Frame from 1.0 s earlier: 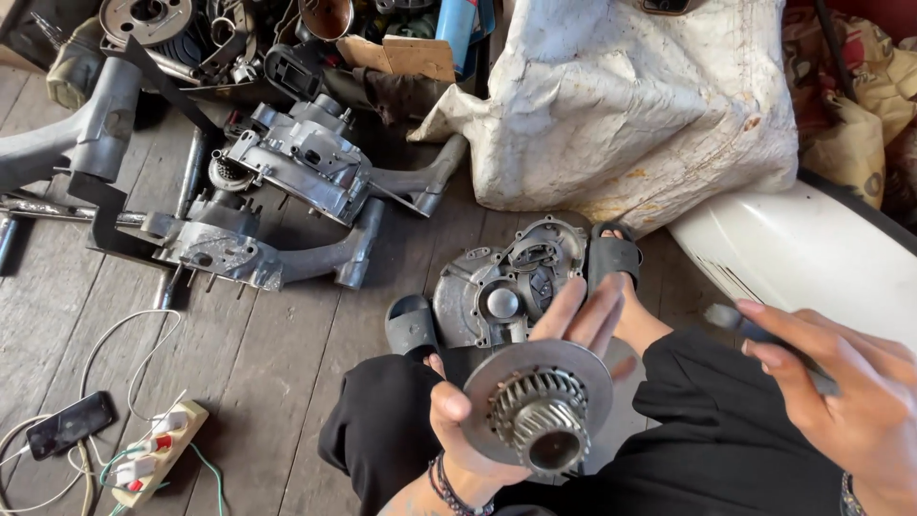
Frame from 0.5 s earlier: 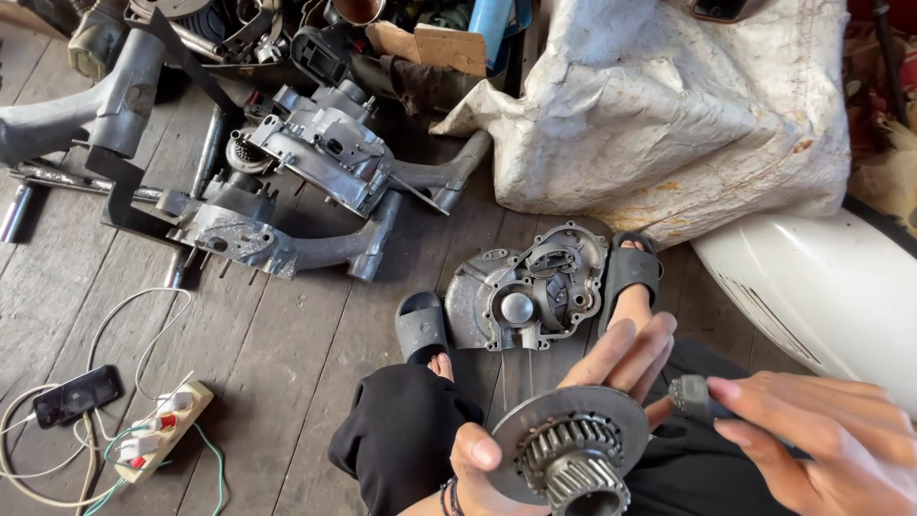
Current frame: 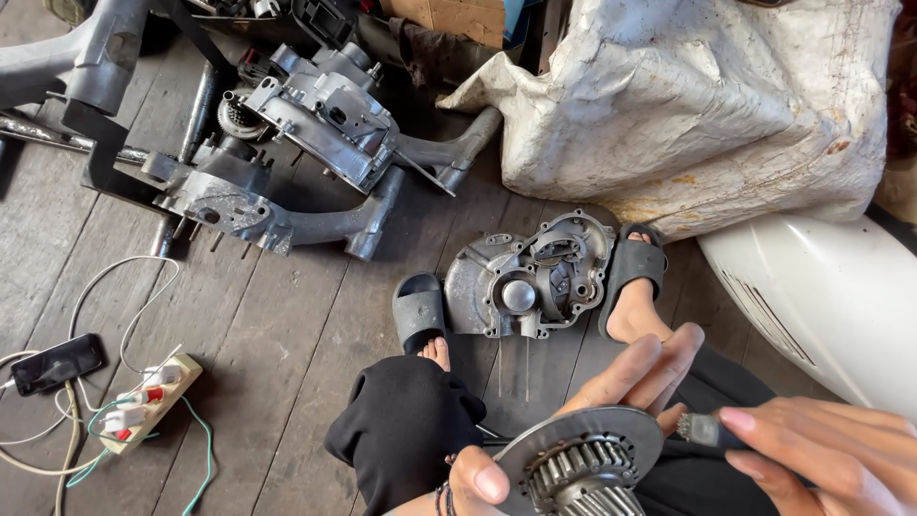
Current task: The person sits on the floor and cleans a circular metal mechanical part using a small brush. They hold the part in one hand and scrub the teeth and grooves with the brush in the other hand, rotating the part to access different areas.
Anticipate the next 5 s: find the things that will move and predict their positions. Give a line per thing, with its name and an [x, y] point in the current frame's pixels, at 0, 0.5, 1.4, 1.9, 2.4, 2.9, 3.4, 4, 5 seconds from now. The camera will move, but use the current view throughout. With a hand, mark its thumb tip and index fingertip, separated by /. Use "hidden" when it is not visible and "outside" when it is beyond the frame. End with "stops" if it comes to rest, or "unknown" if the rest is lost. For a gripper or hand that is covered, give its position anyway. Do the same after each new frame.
round metal clutch gear with disc plate: [580, 470] [607, 468] [590, 453] [598, 465] [559, 422] [577, 409] [557, 395] [576, 384] [542, 419]
small dark grey brush: [752, 439] [760, 436] [733, 362] [730, 359] [663, 319] [659, 327] [650, 292] [655, 282] [657, 275]
left hand: [507, 459]/[643, 334] [541, 479]/[667, 337] [487, 417]/[631, 313] [509, 450]/[633, 315] [495, 401]/[603, 273] [541, 382]/[611, 276] [498, 342]/[587, 272] [524, 330]/[605, 266] [449, 394]/[582, 260]
right hand: [739, 450]/[747, 412] [767, 450]/[711, 409] [669, 372]/[610, 365] [674, 383]/[614, 368] [628, 340]/[596, 330] [625, 348]/[585, 345] [637, 289]/[600, 292] [657, 282]/[622, 277] [660, 279]/[628, 266]

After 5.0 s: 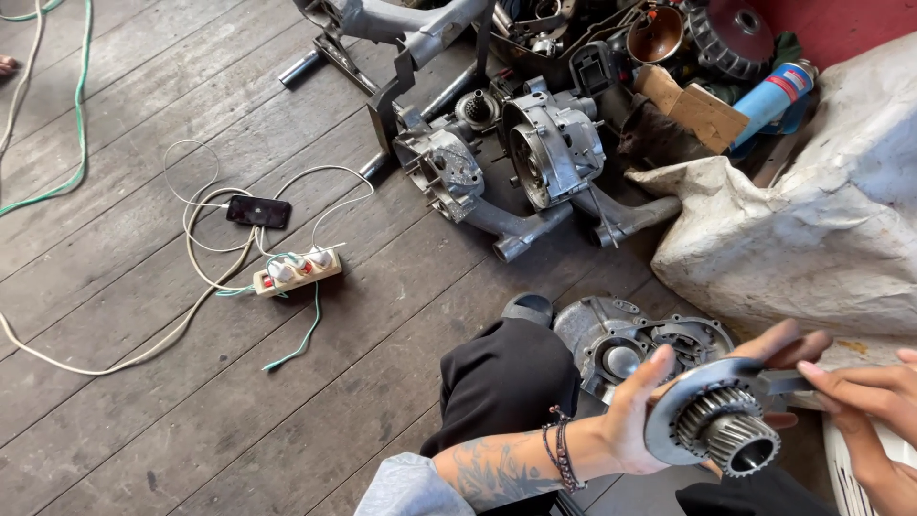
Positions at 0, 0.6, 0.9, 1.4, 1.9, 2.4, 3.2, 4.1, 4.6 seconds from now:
round metal clutch gear with disc plate: [712, 419] [676, 380] [679, 379] [681, 378] [687, 375] [692, 378] [643, 357] [655, 364] [690, 395]
small dark grey brush: [831, 387] [727, 449] [729, 448] [712, 454] [706, 451] [711, 455] [653, 444] [697, 437] [887, 500]
left hand: [668, 350]/[796, 325] [634, 356]/[728, 271] [639, 360]/[730, 273] [638, 340]/[726, 274] [644, 331]/[728, 277] [650, 336]/[729, 277] [590, 322]/[673, 261] [599, 295]/[701, 268] [640, 315]/[765, 313]
right hand: [832, 392]/[803, 367] [749, 478]/[721, 439] [732, 468]/[727, 434] [706, 445]/[698, 421] [703, 447]/[696, 423] [708, 451]/[705, 429] [653, 457]/[645, 423] [687, 443]/[692, 441] [842, 470]/[862, 455]

